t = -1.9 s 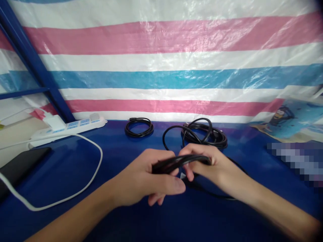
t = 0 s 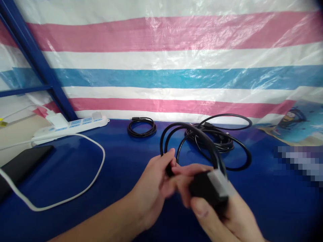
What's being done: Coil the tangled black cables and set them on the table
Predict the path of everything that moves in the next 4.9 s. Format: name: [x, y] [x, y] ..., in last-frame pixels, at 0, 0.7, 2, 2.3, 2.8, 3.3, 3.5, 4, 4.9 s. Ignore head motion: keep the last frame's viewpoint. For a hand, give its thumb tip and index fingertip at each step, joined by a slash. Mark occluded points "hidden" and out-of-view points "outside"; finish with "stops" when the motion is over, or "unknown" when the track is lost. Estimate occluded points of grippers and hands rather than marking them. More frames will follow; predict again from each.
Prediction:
black HDMI cable: [194, 153] [196, 179] [196, 174] [205, 191] [184, 170] [220, 210] [204, 182] [191, 150] [203, 12]
left hand: [172, 147]/[174, 167] [206, 182]/[202, 165] [196, 169]/[186, 172] [223, 190]/[220, 173] [163, 133]/[164, 135] [212, 207]/[213, 186] [196, 173]/[191, 164] [191, 144]/[190, 142] [153, 25]/[148, 53]
right hand: [191, 198]/[180, 181] [193, 203]/[189, 200] [191, 167]/[195, 175] [203, 211]/[182, 201] [196, 147]/[191, 158] [212, 201]/[221, 210] [198, 167]/[203, 177] [212, 110]/[199, 138] unknown

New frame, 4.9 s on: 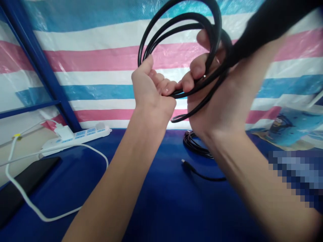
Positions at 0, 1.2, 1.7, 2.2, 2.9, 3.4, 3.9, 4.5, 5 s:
black HDMI cable: [184, 57] [200, 119] [204, 74] [199, 121] [186, 102] [189, 102] [168, 74] [187, 98] [183, 101]
left hand: [149, 60]/[146, 80] [231, 81]/[237, 60] [193, 17]/[202, 35] [185, 105]/[196, 93] [178, 84]/[165, 71] [173, 82]/[181, 78] [155, 85]/[141, 85] [182, 82]/[185, 79] [182, 93]/[188, 94]
right hand: [236, 29]/[195, 45] [199, 89]/[214, 96] [206, 67]/[208, 71] [195, 99]/[198, 97] [187, 88]/[186, 90] [189, 87]/[201, 98] [160, 90]/[168, 70] [188, 91]/[194, 89] [189, 92]/[196, 95]

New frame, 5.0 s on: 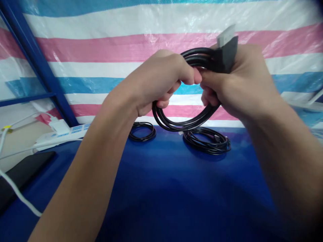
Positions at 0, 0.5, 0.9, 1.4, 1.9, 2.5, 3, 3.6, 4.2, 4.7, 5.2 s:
black HDMI cable: [188, 91] [176, 77] [174, 81] [189, 77] [192, 74] [194, 97] [226, 61] [189, 79] [142, 126] [139, 129] [142, 128]
left hand: [187, 83]/[194, 82] [183, 65]/[178, 60] [185, 57]/[196, 65] [170, 38]/[165, 65] [162, 35]/[153, 74] [188, 61]/[172, 87] [183, 66]/[166, 93] [180, 83]/[181, 84] [139, 122]/[135, 120] [136, 121]/[135, 119] [139, 121]/[138, 118]
right hand: [194, 82]/[203, 84] [194, 74]/[197, 66] [193, 72]/[194, 70] [192, 72]/[193, 76] [196, 66]/[193, 74] [187, 84]/[190, 91] [227, 63]/[233, 54] [194, 88]/[193, 82] [146, 119]/[148, 117] [143, 124]/[144, 121] [148, 120]/[149, 120]

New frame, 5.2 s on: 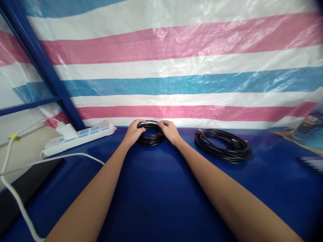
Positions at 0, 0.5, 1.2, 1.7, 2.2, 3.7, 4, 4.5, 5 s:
black HDMI cable: [150, 132] [150, 133] [149, 132] [150, 134] [151, 133] [155, 138] stops
black HDMI cable: [224, 145] [224, 145] [224, 145] [224, 145] [224, 145] [303, 116] [210, 155] [187, 158] [228, 159]
left hand: [146, 124]/[145, 121] [145, 126]/[145, 122] [143, 123]/[143, 119] [146, 126]/[145, 123] [148, 127]/[147, 124] [176, 152]/[178, 150] [180, 143]/[186, 139] [174, 148]/[173, 149] [216, 191]/[214, 181]
right hand: [156, 122]/[157, 122] [155, 124]/[155, 121] [156, 123]/[155, 120] [156, 123]/[156, 122] [155, 123]/[155, 123] outside/[285, 101] [199, 179]/[187, 170] [180, 203]/[184, 190] [234, 139]/[217, 151]

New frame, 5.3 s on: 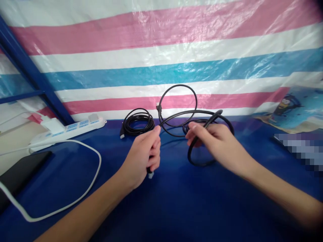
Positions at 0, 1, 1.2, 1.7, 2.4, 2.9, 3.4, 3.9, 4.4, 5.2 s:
black HDMI cable: [192, 128] [176, 130] [177, 130] [178, 131] [188, 140] [201, 170] [196, 174] [199, 93] [218, 108] [219, 49]
left hand: [161, 124]/[155, 145] [158, 130]/[147, 131] [153, 128]/[142, 117] [165, 139]/[170, 139] [166, 137]/[167, 137] [174, 140]/[179, 147] [160, 121]/[149, 149] [158, 61]/[155, 78] unknown
right hand: [186, 121]/[190, 142] [196, 123]/[192, 123] [199, 122]/[194, 115] [200, 121]/[196, 111] [211, 117]/[205, 112] [197, 146]/[178, 137] [202, 173]/[182, 161] unknown

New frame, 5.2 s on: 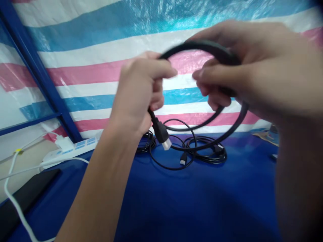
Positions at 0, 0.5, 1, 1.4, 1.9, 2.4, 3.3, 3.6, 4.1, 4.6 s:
black HDMI cable: [197, 97] [197, 115] [149, 77] [179, 106] [190, 100] [199, 129] [181, 93] [160, 79] [173, 108] [179, 92]
left hand: [178, 77]/[163, 75] [184, 81]/[165, 82] [128, 75]/[119, 86] [167, 74]/[162, 79] [188, 34]/[193, 43] [186, 96]/[191, 89] [161, 81]/[134, 83] [140, 84]/[126, 93] [166, 90]/[146, 90] [164, 73]/[147, 81]
right hand: [195, 73]/[181, 53] [199, 77]/[179, 59] [163, 47]/[157, 68] [180, 90]/[187, 95] [188, 69]/[196, 79] [191, 101]/[203, 104] [185, 73]/[189, 79] [219, 5]/[182, 67] [173, 97]/[194, 98] [185, 69]/[205, 71]

